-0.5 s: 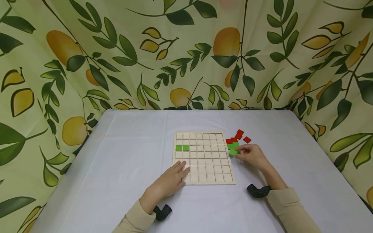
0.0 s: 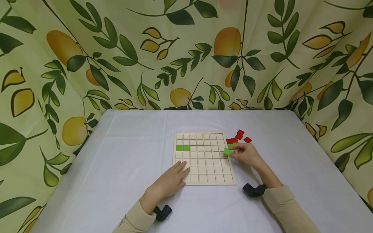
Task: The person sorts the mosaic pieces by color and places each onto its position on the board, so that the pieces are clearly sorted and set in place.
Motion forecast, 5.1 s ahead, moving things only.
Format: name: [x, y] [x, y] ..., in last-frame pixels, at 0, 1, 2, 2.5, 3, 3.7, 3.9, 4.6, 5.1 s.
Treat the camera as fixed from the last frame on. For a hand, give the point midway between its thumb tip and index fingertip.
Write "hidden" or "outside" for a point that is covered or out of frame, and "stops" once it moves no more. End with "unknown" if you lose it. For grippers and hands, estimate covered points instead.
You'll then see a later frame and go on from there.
green square tile: [227, 151] [216, 151] [207, 150] [203, 150] [201, 149] [198, 148] [196, 147] stops
right hand: [232, 154] [221, 152] [211, 152] [207, 152] [204, 150] [201, 149] [200, 149] [197, 149] [196, 149]

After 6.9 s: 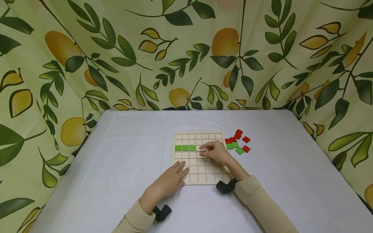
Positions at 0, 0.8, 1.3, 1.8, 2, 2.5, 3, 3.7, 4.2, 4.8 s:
right hand: [201, 153] [212, 156] [217, 157] [224, 153] [228, 152] [234, 153] [239, 151] [243, 151] [242, 153] [241, 155]

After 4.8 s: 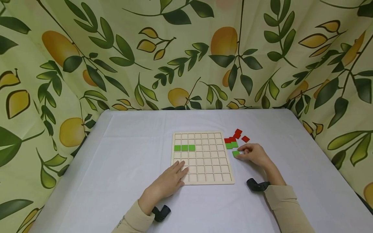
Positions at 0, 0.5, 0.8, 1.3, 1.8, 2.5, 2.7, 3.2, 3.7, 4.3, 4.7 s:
green square tile: [236, 153] [236, 155] [236, 155] [235, 153] [231, 151] [222, 150] [220, 151] [214, 152] [209, 151] [205, 151] [203, 148]
right hand: [240, 155] [241, 156] [241, 156] [240, 155] [237, 153] [228, 153] [225, 154] [219, 154] [214, 154] [209, 153] [206, 151]

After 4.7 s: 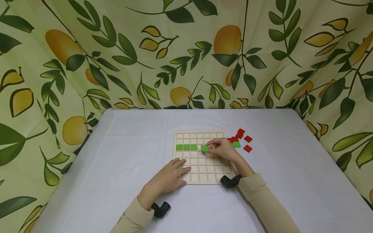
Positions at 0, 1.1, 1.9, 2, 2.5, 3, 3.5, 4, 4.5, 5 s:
right hand: [208, 150] [205, 148] [205, 148] [205, 148] [206, 149] [209, 149] [215, 150] [222, 150] [231, 149] [235, 147]

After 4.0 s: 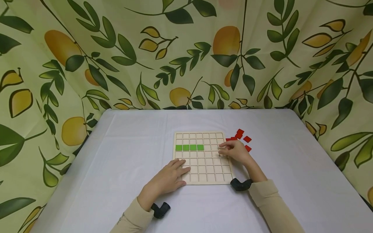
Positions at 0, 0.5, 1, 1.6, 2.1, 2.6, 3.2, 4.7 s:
right hand: [222, 151] [230, 149] [234, 147] [235, 149] [235, 149] [236, 150] [237, 149] [229, 149]

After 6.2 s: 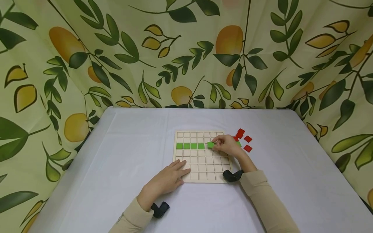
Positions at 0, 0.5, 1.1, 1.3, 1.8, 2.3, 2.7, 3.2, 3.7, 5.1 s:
right hand: [215, 147] [213, 147] [212, 147] [212, 147] [217, 149] [224, 149] [228, 148] [234, 146] [239, 145] [243, 148]

